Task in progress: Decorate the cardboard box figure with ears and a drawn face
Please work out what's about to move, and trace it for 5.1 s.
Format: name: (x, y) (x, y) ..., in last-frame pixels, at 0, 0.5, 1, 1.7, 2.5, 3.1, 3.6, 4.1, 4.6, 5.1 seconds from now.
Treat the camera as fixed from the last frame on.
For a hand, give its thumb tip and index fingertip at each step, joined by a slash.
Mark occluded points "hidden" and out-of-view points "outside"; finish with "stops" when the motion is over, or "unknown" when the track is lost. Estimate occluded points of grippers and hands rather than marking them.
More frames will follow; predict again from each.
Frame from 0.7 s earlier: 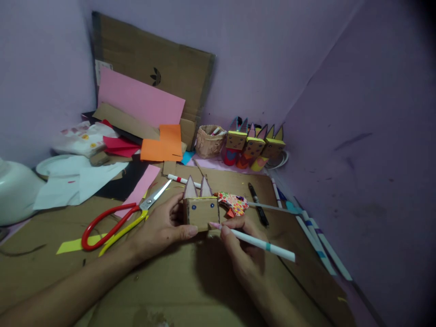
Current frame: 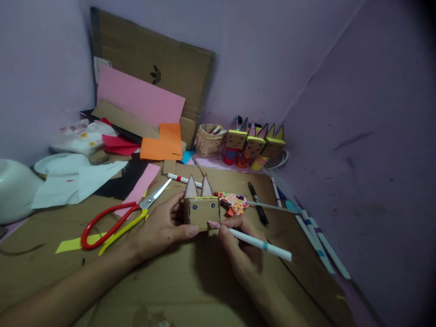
cardboard box figure with ears: (203, 212) (203, 212) (203, 213) (204, 214) (203, 214) (202, 212) (202, 200) stops
white marker with pink tip and teal band: (251, 240) (252, 239) (252, 239) (253, 237) (255, 235) (268, 222) (256, 240) (215, 228) (224, 226) (227, 230)
left hand: (201, 227)/(198, 195) (202, 228)/(199, 195) (203, 228)/(199, 195) (202, 229)/(199, 195) (202, 230)/(198, 195) (199, 228)/(199, 192) (180, 202)/(178, 182) (192, 244)/(204, 248) (193, 231)/(199, 225) (199, 234)/(199, 250)
right hand: (218, 225)/(218, 233) (221, 225)/(219, 235) (220, 225)/(219, 235) (223, 224)/(222, 232) (225, 223)/(224, 232) (242, 209)/(240, 213) (237, 214)/(227, 208) (220, 230)/(215, 216) (223, 220)/(218, 223) (221, 227)/(219, 229)

